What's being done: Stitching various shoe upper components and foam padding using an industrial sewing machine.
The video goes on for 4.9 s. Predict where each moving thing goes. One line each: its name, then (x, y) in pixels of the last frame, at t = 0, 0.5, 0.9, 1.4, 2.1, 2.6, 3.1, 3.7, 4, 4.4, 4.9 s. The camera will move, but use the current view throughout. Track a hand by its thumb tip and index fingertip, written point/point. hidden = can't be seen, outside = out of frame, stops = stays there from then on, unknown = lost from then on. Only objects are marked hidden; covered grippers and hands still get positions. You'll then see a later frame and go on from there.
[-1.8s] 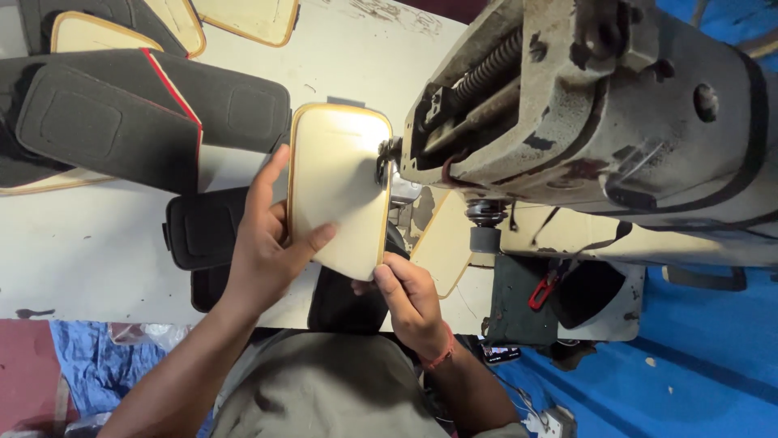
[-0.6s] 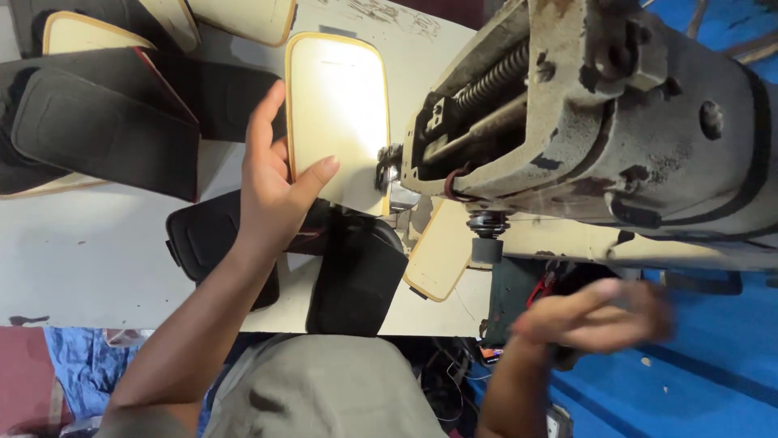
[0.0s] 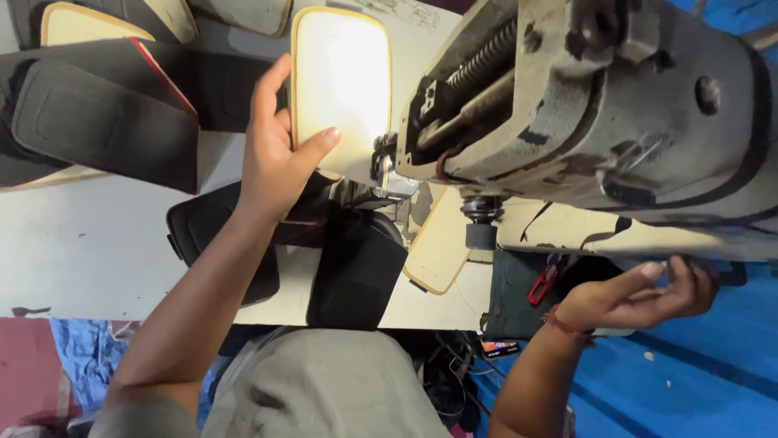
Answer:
cream shoe upper piece with tan edging: (342, 95) (322, 160) stops
cream shoe upper piece with tan edging: (439, 243) (439, 243) (428, 243) (444, 271) (464, 331) (325, 304) (298, 299) (277, 303) (271, 289) (254, 276) (264, 266)
black padded shoe upper piece: (357, 271) (357, 271) (357, 271) (348, 299) (324, 313) (322, 251) hidden hidden hidden hidden hidden
left hand: (334, 132)/(289, 60) (359, 274)/(341, 228) (353, 271)/(337, 235) (359, 276)/(343, 243) (350, 280)/(342, 269) (304, 251)/(341, 243) (324, 259)/(338, 236) (320, 258)/(327, 231) (313, 245)/(302, 216) (313, 230)/(299, 196) (315, 212)/(297, 182)
right hand: (648, 265)/(673, 257) (425, 261)/(474, 233) (438, 255)/(452, 240) (483, 274)/(481, 262) (502, 323)/(510, 295) (389, 308)/(402, 281) (387, 307)/(405, 268) (382, 286)/(381, 271) (375, 274)/(369, 283) (373, 267)/(363, 278) (387, 261)/(378, 246)

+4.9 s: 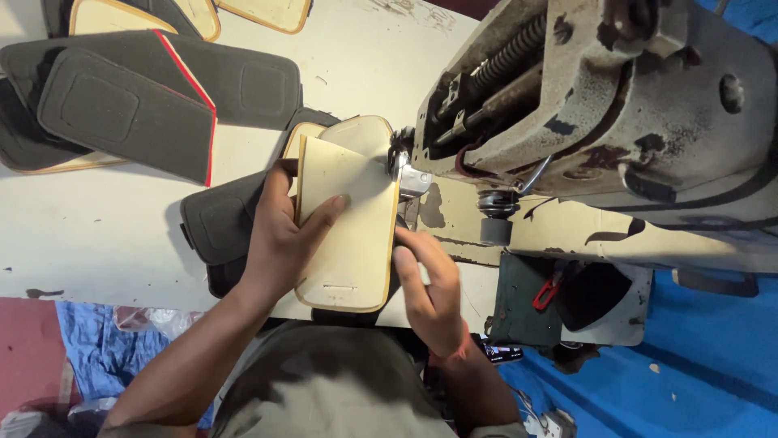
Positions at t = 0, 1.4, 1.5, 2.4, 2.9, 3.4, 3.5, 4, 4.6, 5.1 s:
cream shoe upper piece with tan edging: (348, 227) (345, 205) (345, 204) (346, 189) (349, 165) (351, 139) (350, 133) (341, 117) (313, 138) (302, 173)
black padded shoe upper piece: hidden hidden hidden hidden hidden hidden hidden (393, 98) (363, 95) (319, 101)
left hand: (340, 199)/(322, 168) (331, 227)/(333, 190) (332, 245)/(336, 216) (338, 251)/(334, 200) (345, 222)/(339, 169) (346, 189)/(353, 150) (347, 182)/(348, 131) (347, 162)/(339, 117) (347, 173)/(331, 153) (348, 213)/(346, 185)
right hand: (409, 251)/(399, 236) (382, 278)/(363, 274) (384, 276)/(361, 271) (385, 265)/(364, 262) (389, 245)/(368, 240) (392, 219)/(376, 229) (393, 217)/(377, 226) (372, 253)/(360, 257) (375, 266)/(368, 267) (370, 269)/(365, 268)

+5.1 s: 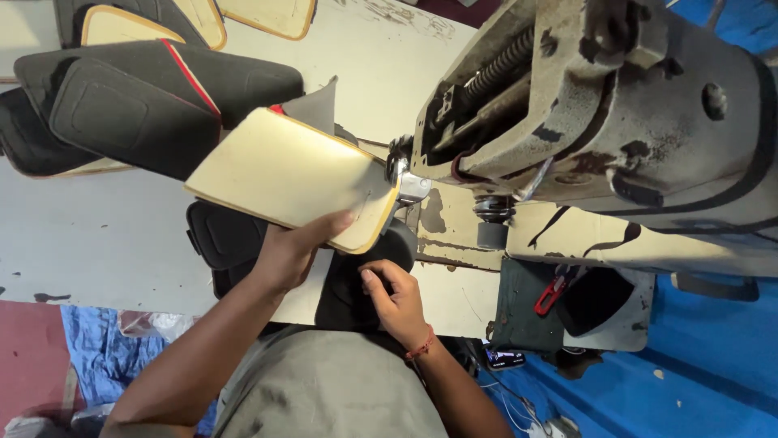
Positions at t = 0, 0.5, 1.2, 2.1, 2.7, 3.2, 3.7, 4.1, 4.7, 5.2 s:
cream shoe upper piece with tan edging: (298, 178) (297, 184) (299, 193) (297, 165) (307, 192) (307, 179) (309, 167) (306, 181) (322, 215) (335, 209)
black padded shoe upper piece: (314, 107) (308, 112) (301, 121) (318, 99) (299, 125) (301, 112) (297, 101) (275, 123) hidden hidden
left hand: (343, 217)/(341, 190) (341, 227)/(341, 204) (345, 222)/(349, 215) (340, 201)/(340, 196) (352, 209)/(361, 205) (355, 193)/(364, 190) (354, 174)/(364, 179) (343, 180)/(367, 189) (350, 199)/(388, 217) (323, 187)/(294, 134)

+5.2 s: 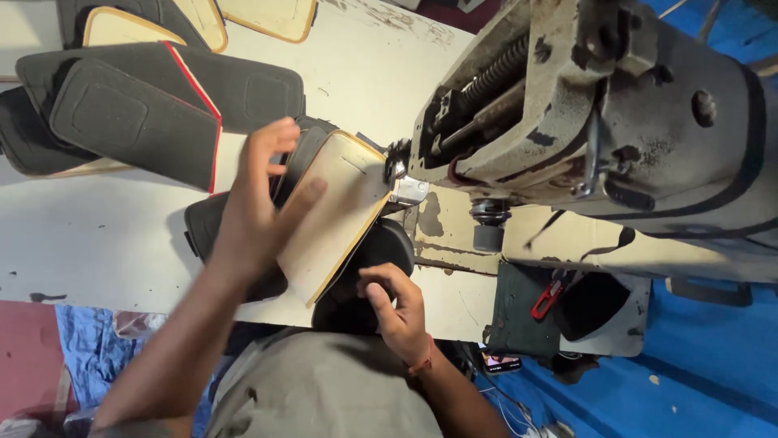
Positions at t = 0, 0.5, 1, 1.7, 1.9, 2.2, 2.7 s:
cream shoe upper piece with tan edging: (334, 215) (342, 228) (344, 226) (346, 190) (345, 177) (345, 159) (343, 112)
left hand: (323, 193)/(295, 142) (326, 205)/(311, 157) (332, 208)/(307, 163) (339, 219)/(317, 169) (339, 205)/(315, 156) (339, 189)/(314, 136) (339, 142)/(316, 85)
right hand: (369, 286)/(361, 274) (359, 296)/(342, 285) (381, 300)/(358, 294) (386, 272)/(366, 279) (388, 259)/(369, 270) (393, 240)/(371, 248) (585, 275)/(600, 269)

